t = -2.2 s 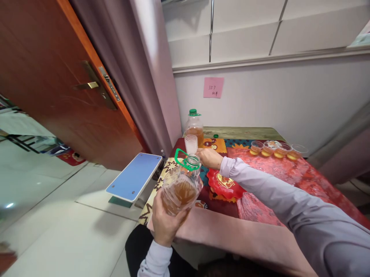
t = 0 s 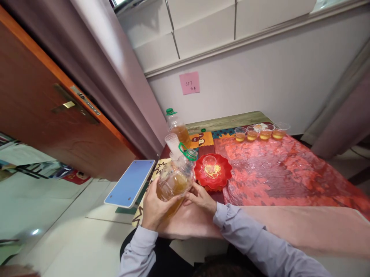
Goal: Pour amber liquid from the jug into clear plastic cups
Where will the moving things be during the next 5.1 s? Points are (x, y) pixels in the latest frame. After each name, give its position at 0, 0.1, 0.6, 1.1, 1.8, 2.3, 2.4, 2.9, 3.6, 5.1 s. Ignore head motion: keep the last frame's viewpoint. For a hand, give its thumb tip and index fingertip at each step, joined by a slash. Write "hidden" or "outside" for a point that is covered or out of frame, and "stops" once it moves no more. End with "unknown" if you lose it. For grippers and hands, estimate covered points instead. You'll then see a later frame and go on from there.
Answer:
open plastic jug with green handle: (175, 182) (176, 182) (179, 186) (180, 184) stops
left hand: (178, 194)/(162, 177) (179, 194)/(163, 176) (181, 194)/(167, 173) (181, 192)/(168, 172) (183, 190)/(172, 171) stops
right hand: (183, 196)/(179, 185) (183, 198)/(179, 185) (184, 198)/(177, 192) stops

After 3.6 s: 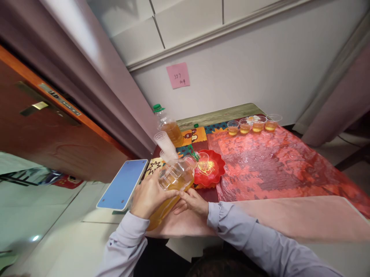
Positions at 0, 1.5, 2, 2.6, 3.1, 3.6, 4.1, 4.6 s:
open plastic jug with green handle: (173, 183) (173, 184) (173, 184) (173, 184) (174, 184) (165, 186) (156, 193) (154, 195)
left hand: (175, 189)/(165, 171) (174, 190)/(164, 170) (175, 189)/(165, 169) (176, 189)/(165, 169) (176, 189)/(164, 169) (169, 197)/(147, 178) (159, 207)/(134, 195) (158, 209)/(132, 198)
right hand: (178, 193)/(169, 192) (178, 193)/(169, 194) (179, 193)/(169, 193) (179, 193)/(169, 195) (178, 193)/(170, 193) (177, 201)/(174, 187) (196, 184)/(193, 176) (201, 168)/(198, 153)

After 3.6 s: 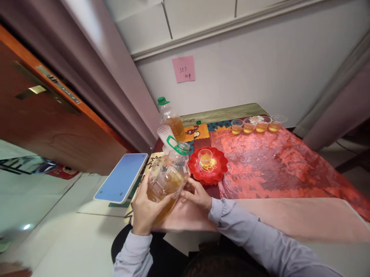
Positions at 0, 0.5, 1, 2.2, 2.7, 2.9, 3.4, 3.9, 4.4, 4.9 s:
open plastic jug with green handle: (168, 180) (158, 187) (156, 189) hidden hidden hidden (157, 186) stops
clear plastic cup: (205, 159) (205, 159) (205, 158) (223, 127) (225, 129) stops
clear plastic cup: hidden hidden hidden hidden hidden hidden hidden hidden (174, 140) (207, 157)
left hand: (171, 191)/(150, 172) (161, 201)/(135, 188) (160, 203)/(133, 191) unknown
right hand: (179, 195)/(176, 182) (199, 180)/(196, 172) (204, 164)/(201, 149) (219, 128)/(224, 125) (219, 130)/(226, 124) (217, 125)/(226, 121) (179, 141)/(178, 142) unknown

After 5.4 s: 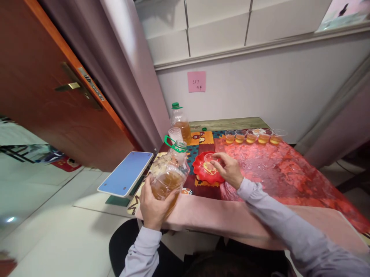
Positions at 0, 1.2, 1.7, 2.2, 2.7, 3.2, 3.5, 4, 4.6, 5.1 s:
open plastic jug with green handle: (170, 174) (179, 180) (181, 178) stops
left hand: (175, 187)/(150, 174) (183, 186)/(167, 165) (183, 183)/(171, 162) (183, 182)/(173, 162) stops
right hand: (209, 164)/(209, 160) (187, 189)/(176, 187) (189, 185)/(175, 190) (189, 184)/(176, 192) (190, 184)/(176, 191) (190, 183)/(175, 189) stops

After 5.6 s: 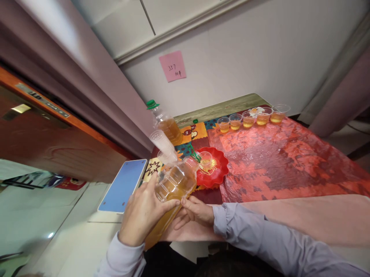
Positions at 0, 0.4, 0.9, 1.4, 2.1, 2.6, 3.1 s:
open plastic jug with green handle: (173, 192) (173, 192) (173, 192) (173, 192) (173, 192) (172, 190) (160, 198)
left hand: (175, 197)/(161, 176) (175, 197)/(159, 174) (175, 197)/(161, 175) (175, 197)/(160, 173) (175, 197)/(159, 173) (174, 198)/(158, 175) (163, 212)/(137, 195)
right hand: (181, 199)/(166, 205) (181, 199)/(166, 205) (181, 200)/(165, 205) (181, 200)/(165, 206) (179, 199)/(166, 205) (180, 201)/(169, 202) (174, 225)/(170, 200)

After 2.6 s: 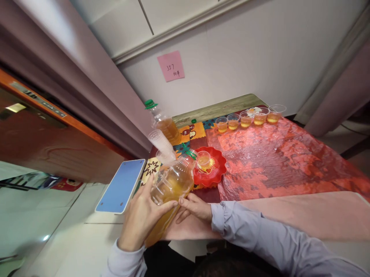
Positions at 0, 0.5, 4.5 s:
open plastic jug with green handle: (171, 189) (159, 197) (163, 203)
left hand: (173, 197)/(156, 174) (162, 211)/(136, 195) (170, 219)/(132, 207)
right hand: (178, 200)/(167, 202) (173, 223)/(168, 199) (169, 160)/(170, 160)

